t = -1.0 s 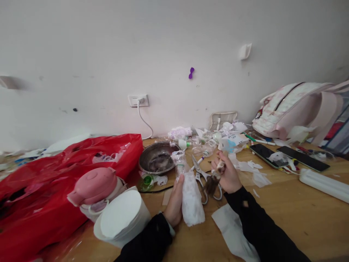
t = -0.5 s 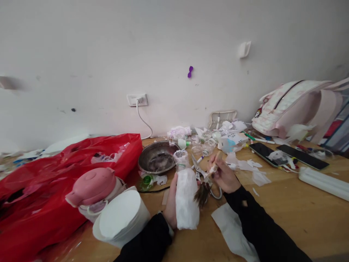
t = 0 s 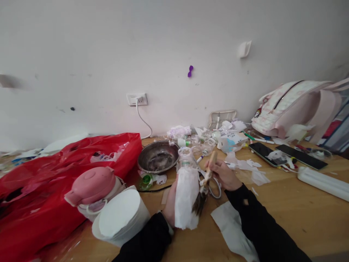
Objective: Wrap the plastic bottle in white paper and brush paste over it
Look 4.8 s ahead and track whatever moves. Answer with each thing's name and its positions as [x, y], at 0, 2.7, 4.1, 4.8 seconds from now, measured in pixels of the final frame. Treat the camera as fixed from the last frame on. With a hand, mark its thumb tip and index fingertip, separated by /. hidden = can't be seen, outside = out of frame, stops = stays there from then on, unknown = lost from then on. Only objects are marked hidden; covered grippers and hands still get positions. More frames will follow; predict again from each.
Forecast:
wooden-handled paste brush: [205, 183] [167, 165] stops
black smartphone: [302, 157] hidden [285, 215] [285, 215]
left hand: [186, 176]/[195, 179] [181, 177]/[195, 185] stops

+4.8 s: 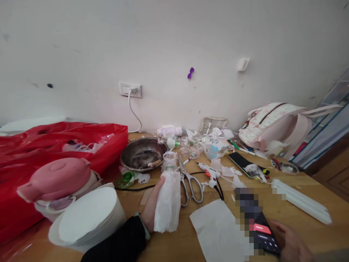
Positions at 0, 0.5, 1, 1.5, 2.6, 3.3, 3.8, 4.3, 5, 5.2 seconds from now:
black smartphone: [257, 222] [257, 222] [257, 222] [257, 222] [257, 222] [257, 222] [257, 222] [264, 218] [274, 213] [278, 208]
white paper sheet: [220, 231] [220, 231] [220, 231] [220, 231] [220, 231] [220, 231] [220, 231] [220, 231] [249, 225] [254, 218]
right hand: [286, 230]/[271, 225] [279, 224]/[269, 224] [279, 226]/[269, 225] [278, 232]/[268, 231] [278, 215]/[266, 209] [272, 217]/[265, 219] [272, 214]/[268, 214] unknown

